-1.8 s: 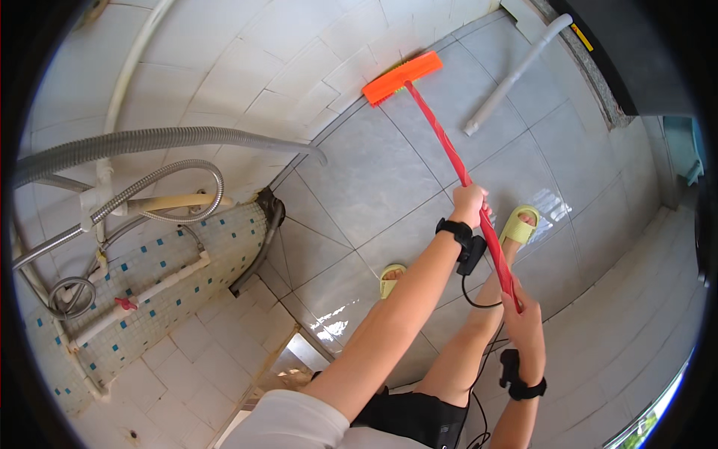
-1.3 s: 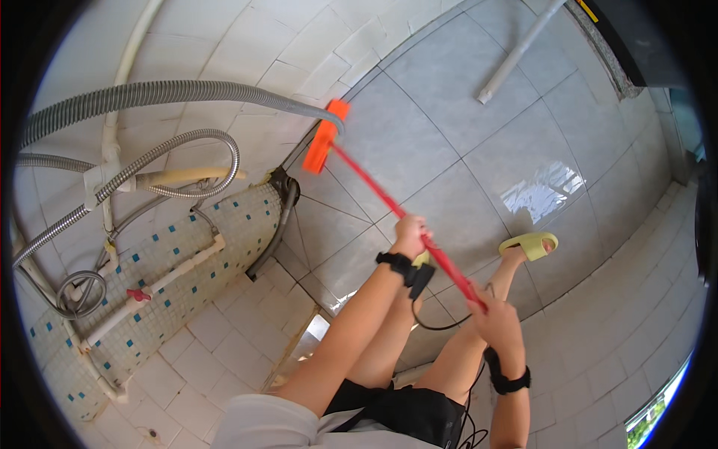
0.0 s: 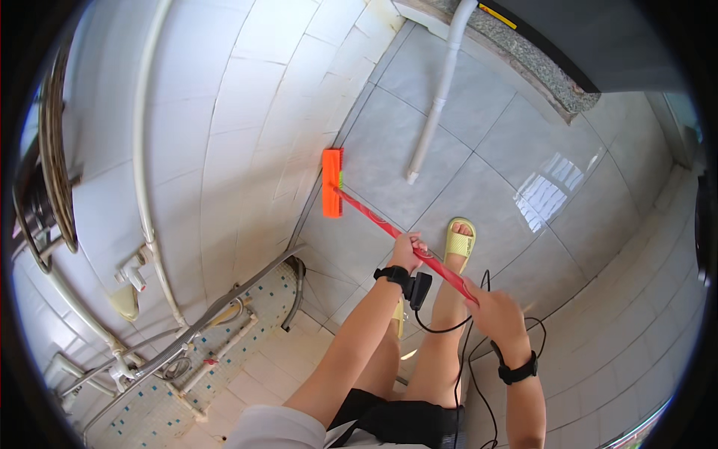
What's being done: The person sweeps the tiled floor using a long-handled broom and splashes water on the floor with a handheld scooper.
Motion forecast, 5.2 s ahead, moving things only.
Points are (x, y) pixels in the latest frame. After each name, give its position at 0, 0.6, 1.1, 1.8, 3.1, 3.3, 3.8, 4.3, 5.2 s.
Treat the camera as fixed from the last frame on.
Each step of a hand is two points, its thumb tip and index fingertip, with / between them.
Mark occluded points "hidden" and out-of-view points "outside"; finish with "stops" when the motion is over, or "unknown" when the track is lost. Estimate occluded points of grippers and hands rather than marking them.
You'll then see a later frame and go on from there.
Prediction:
orange broom with long red handle: (387, 228) (393, 234) (345, 331) hidden hidden hidden hidden hidden (692, 166)
left hand: (418, 226)/(409, 235) (425, 247)/(416, 256) (379, 304)/(374, 311) unknown
right hand: (474, 299)/(472, 277) (449, 345)/(458, 325) (355, 420)/(375, 412) unknown

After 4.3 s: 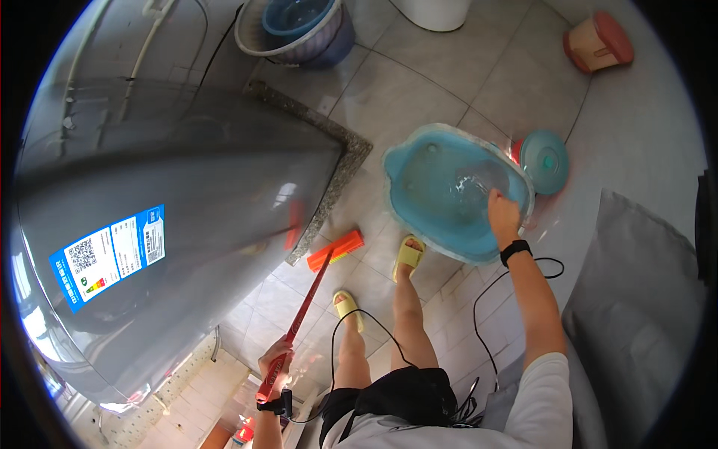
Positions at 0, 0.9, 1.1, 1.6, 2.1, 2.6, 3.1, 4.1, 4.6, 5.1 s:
orange broom with long red handle: (303, 311) (292, 328) (289, 330) (291, 321) (280, 310) (276, 309) (281, 308) (281, 317) (279, 312) (275, 309)
translucent pink water scooper: (481, 189) (455, 263) (435, 292) (383, 283) (340, 232) (349, 239) (363, 254) (470, 193) (451, 181) (434, 197)
left hand: (291, 351)/(291, 349) (281, 350)/(280, 351) (279, 350)/(278, 350) (269, 364)/(267, 365) (257, 372)/(257, 368) (253, 371)/(253, 368) (258, 365)/(258, 362) (274, 350)/(273, 348) (272, 344)/(272, 343) (265, 337)/(266, 335)
right hand: (494, 201)/(496, 193) (462, 272)/(457, 275) (442, 304)/(438, 308) (395, 296)/(397, 296) (349, 237)/(350, 239) (354, 248)/(352, 249) (354, 260)/(350, 261) (481, 212)/(485, 209) (465, 194)/(464, 195) (448, 222)/(447, 215)

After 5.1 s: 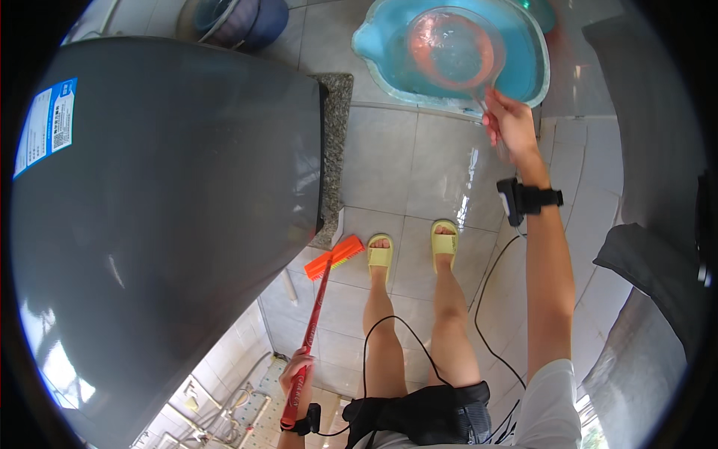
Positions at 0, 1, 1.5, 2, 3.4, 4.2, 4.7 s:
translucent pink water scooper: (455, 52) (379, 199) (382, 226) (441, 210) (464, 36) (412, 189) (403, 197)
left hand: (314, 362)/(312, 360) (304, 371)/(303, 371) (306, 365)/(306, 365) (307, 358)/(307, 357) (302, 353)/(302, 350) (298, 357)/(300, 354) (294, 354)/(295, 351)
right hand: (489, 97)/(482, 94) (388, 213)/(386, 219) (393, 247)/(396, 243) (453, 272)/(443, 255) (497, 66)/(490, 73) (426, 210)/(424, 218) (410, 217)/(409, 212)

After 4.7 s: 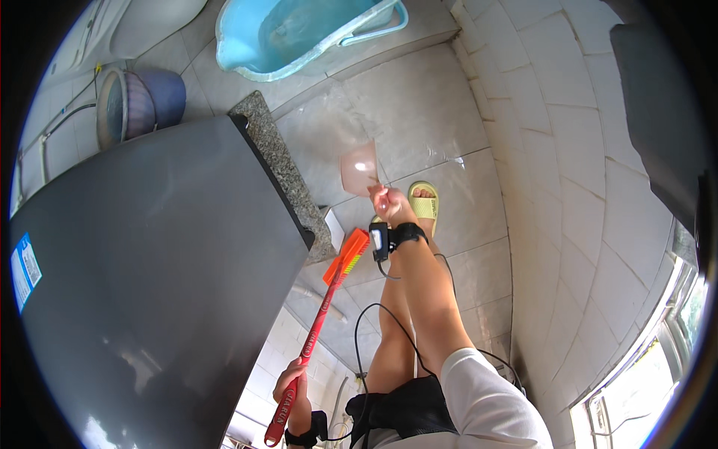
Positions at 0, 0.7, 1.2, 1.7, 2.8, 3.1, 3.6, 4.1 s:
orange broom with long red handle: (316, 326) (315, 326) (308, 328) (305, 325) (304, 333) (304, 335) (314, 329) (323, 331)
translucent pink water scooper: (360, 169) (394, 211) (447, 130) outside (314, 15) (370, 42) (429, 100) (390, 95)
left hand: (305, 370)/(303, 367) (302, 366)/(301, 363) (298, 363)/(298, 359) (299, 367)/(298, 363) (302, 366)/(299, 365) (302, 363)/(301, 361) (314, 368)/(313, 370) (317, 395)/(313, 394)
right hand: (379, 184)/(375, 181) (409, 231)/(404, 232) (483, 186)/(483, 167) outside (367, 17)/(366, 21) (432, 73)/(427, 71) (468, 127)/(468, 124) (409, 96)/(416, 91)

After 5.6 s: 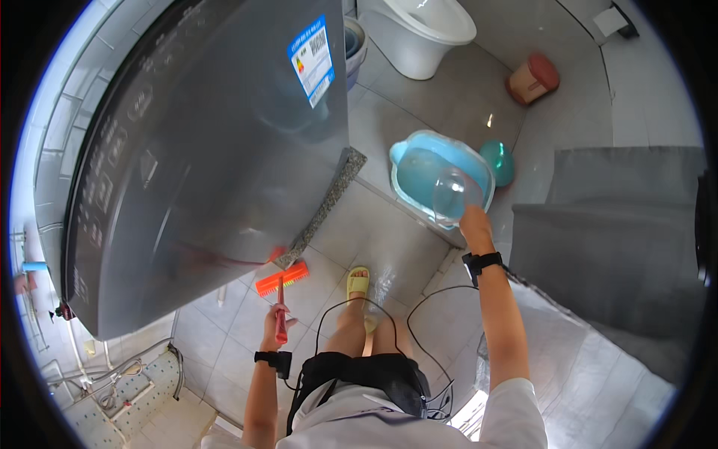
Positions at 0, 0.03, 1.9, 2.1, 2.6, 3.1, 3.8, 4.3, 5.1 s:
orange broom with long red handle: (280, 301) (281, 298) (350, 334) (350, 332) (384, 300) (407, 266) (412, 268) (381, 306) (336, 329)
translucent pink water scooper: (457, 196) (459, 191) (335, 148) (302, 189) (298, 249) (358, 251) (356, 254) (315, 241) (410, 146)
left hand: (287, 314)/(284, 311) (288, 312)/(285, 310) (352, 329)/(355, 331) (356, 324)/(360, 325) (395, 289)/(398, 288) (417, 248)/(418, 248) (417, 251)/(420, 253) (387, 297)/(390, 298) (326, 342)/(332, 342)
right hand: (463, 213)/(463, 213) (465, 209)/(465, 209) (368, 140)/(372, 146) (326, 172)/(332, 176) (297, 224)/(302, 223) (346, 235)/(348, 232) (349, 252)/(351, 252) (316, 227)/(316, 224) (445, 147)/(449, 147)

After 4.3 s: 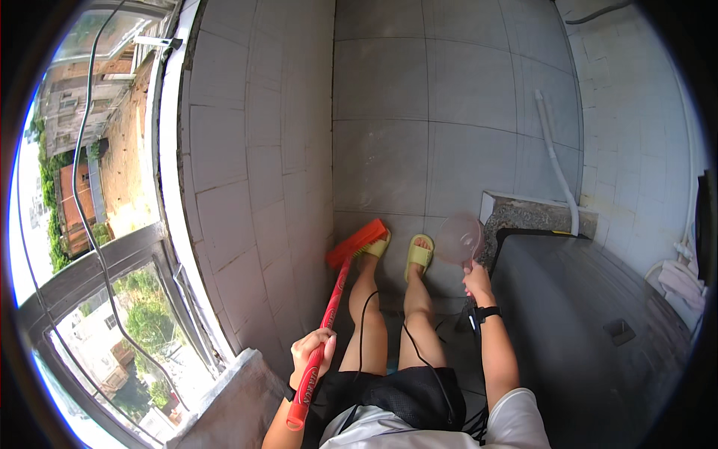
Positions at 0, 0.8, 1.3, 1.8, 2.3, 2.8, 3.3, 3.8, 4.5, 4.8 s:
orange broom with long red handle: (331, 309) (360, 211) (357, 195) (348, 199) (344, 201) (349, 209) (350, 204) (369, 207) (365, 199) (352, 196)
translucent pink water scooper: (460, 240) (412, 380) (382, 344) (411, 379) (440, 373) (441, 294) (460, 339) (396, 382) (407, 345) (412, 370)
left hand: (332, 334)/(329, 339) (356, 191)/(349, 190) (351, 165)/(347, 165) (341, 176)/(339, 175) (334, 181)/(330, 184) (334, 198)/(332, 199) (344, 190)/(341, 191) (366, 188)/(359, 188) (361, 170)/(357, 171) (350, 173)/(346, 173)
right hand: (467, 267)/(468, 262) (383, 397)/(380, 397) (368, 343)/(365, 341) (385, 385)/(384, 380) (410, 393)/(412, 386) (447, 298)/(447, 299) (449, 364)/(446, 362) (380, 391)/(375, 392) (398, 349)/(395, 346) (388, 378)/(386, 373)

